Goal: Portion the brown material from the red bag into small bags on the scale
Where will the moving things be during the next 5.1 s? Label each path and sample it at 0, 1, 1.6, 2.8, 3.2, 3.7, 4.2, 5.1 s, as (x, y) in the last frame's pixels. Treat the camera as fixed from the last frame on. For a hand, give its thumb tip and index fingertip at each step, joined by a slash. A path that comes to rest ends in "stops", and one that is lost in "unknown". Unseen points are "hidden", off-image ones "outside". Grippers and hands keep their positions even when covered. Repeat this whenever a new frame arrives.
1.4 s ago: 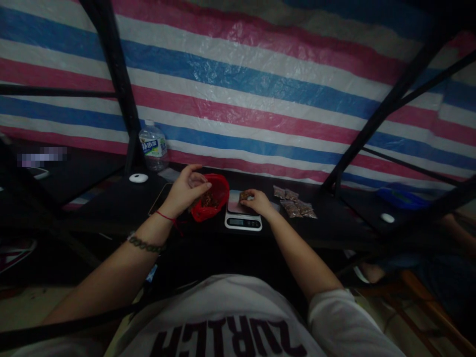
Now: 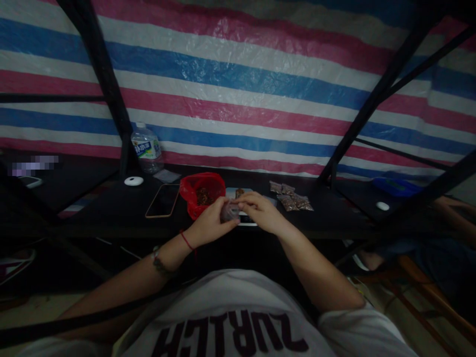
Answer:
small clear measuring cup: (239, 193) (240, 196) (251, 190) (244, 193) (246, 193) hidden hidden hidden
small clear zip bag: (231, 210) (203, 174) (229, 194) (231, 200) (225, 193) (227, 206) (242, 200) (242, 203)
left hand: (237, 220)/(234, 206) (208, 166)/(207, 163) (237, 200)/(234, 190) (243, 206)/(238, 195) (233, 193)/(231, 188) (227, 189)/(241, 195) (245, 212)/(246, 207) (235, 196)/(234, 195)
right hand: (241, 206)/(234, 205) (239, 197)/(242, 186) (244, 196)/(249, 183) (247, 198)/(245, 180) (246, 199)/(244, 186) (246, 194)/(241, 187) (251, 194)/(254, 195) (249, 195)/(250, 197)

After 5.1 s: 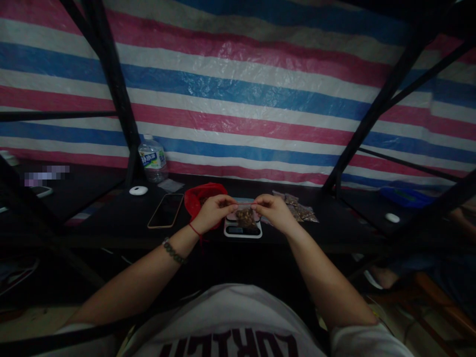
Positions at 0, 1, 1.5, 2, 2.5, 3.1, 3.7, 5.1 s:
red plastic bag: (202, 198) (202, 198) (202, 198) (202, 198) (202, 198) (202, 198) (208, 211) (197, 194)
small clear zip bag: (245, 214) (246, 213) (244, 218) (242, 220) (241, 221) (248, 205) (292, 206) hidden
left hand: (238, 208)/(236, 206) (236, 207)/(235, 208) (238, 210)/(237, 211) (240, 213)/(239, 213) (239, 213)/(238, 214) (236, 202)/(235, 199) (221, 200)/(222, 201) (190, 221)/(195, 223)
right hand: (251, 207)/(252, 209) (251, 205)/(251, 206) (249, 209)/(249, 210) (245, 212)/(245, 214) (243, 213)/(245, 215) (252, 205)/(254, 196) (295, 199)/(297, 197) (211, 178)/(207, 178)

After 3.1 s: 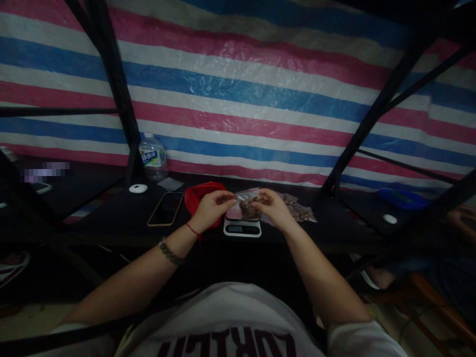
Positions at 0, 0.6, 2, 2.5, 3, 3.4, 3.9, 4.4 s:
red plastic bag: (202, 198) (208, 209) (198, 192) (203, 198) (206, 200) (207, 202) (210, 198) (201, 202)
small clear measuring cup: hidden hidden hidden hidden hidden (245, 207) (227, 196) (212, 206)
small clear zip bag: (248, 204) (291, 206) hidden hidden hidden hidden hidden hidden
left hand: (236, 201)/(235, 198) (221, 199)/(222, 199) (190, 219)/(194, 221) (203, 223)/(206, 225) (207, 226)/(202, 228) (212, 219)/(206, 225) (212, 207)/(210, 207) (209, 215)/(202, 211)
right hand: (252, 204)/(254, 195) (295, 199)/(296, 197) (211, 177)/(207, 176) (211, 184)/(207, 184) unknown

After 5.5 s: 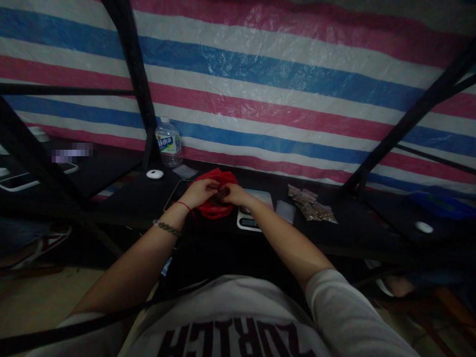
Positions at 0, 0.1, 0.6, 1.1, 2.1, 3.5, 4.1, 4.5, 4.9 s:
small clear measuring cup: (223, 192) (224, 193) (223, 199) (223, 197) (223, 191) (257, 197) stops
left hand: (216, 192)/(221, 187) (217, 194)/(220, 191) (216, 208)/(214, 205) (217, 200)/(218, 199) (216, 194)/(223, 190) (216, 199)/(219, 199) (217, 197)/(218, 199) (214, 201)/(216, 198) (212, 197)/(215, 197)
right hand: (222, 201)/(219, 196) (224, 202)/(221, 196) (227, 202)/(222, 203) (222, 205)/(218, 202) (219, 201)/(218, 194) (273, 201)/(273, 193) (283, 217)/(281, 215) stops

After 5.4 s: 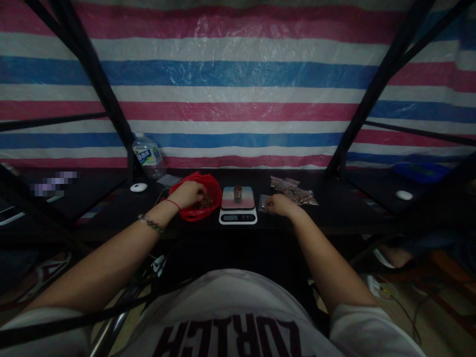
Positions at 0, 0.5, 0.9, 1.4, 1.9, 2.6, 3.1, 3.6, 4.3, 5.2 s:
red plastic bag: (199, 195) (199, 195) (199, 195) (199, 195) (199, 195) (199, 195) (199, 195) (194, 196) (185, 189) (185, 189)
small clear zip bag: (265, 203) (265, 203) (265, 203) (265, 203) (265, 203) (265, 203) (265, 202) (276, 186) (218, 187) (229, 210)
left hand: (201, 196)/(206, 194) (238, 187)/(242, 190) (239, 189)/(242, 190) (236, 185)/(243, 184) (225, 183)/(233, 179) (228, 192)/(230, 191) (222, 191)/(222, 192) (198, 200)/(194, 200) (229, 200)/(228, 198) (227, 208)/(229, 217)
right hand: (267, 208)/(266, 210) (266, 208)/(266, 210) (267, 210)/(265, 209) (267, 210)/(264, 209) (268, 213)/(264, 207) (270, 210)/(267, 211) (270, 206)/(270, 211) (279, 190)/(277, 189) (227, 191)/(232, 192) (229, 208)/(233, 214)

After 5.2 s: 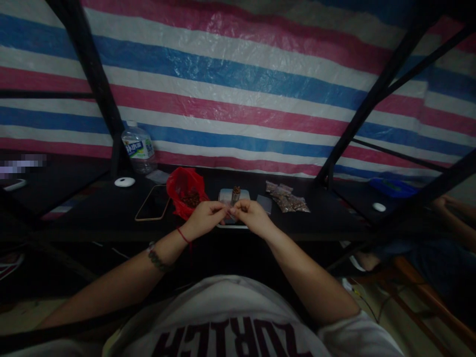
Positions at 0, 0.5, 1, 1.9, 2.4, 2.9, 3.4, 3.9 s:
small clear zip bag: (230, 213) (228, 204) (235, 205) (220, 194) (218, 194) (218, 194) (220, 196) (220, 197)
left hand: (228, 211)/(228, 221) (222, 206)/(221, 215) (233, 200)/(231, 207) (226, 198)/(221, 185) (223, 200)/(220, 190) stops
right hand: (230, 211)/(234, 218) (235, 200)/(235, 201) (234, 203)/(229, 207) (236, 199)/(240, 188) (233, 200)/(239, 193) (234, 201)/(239, 192) (232, 200)/(232, 192) (232, 200)/(228, 193)

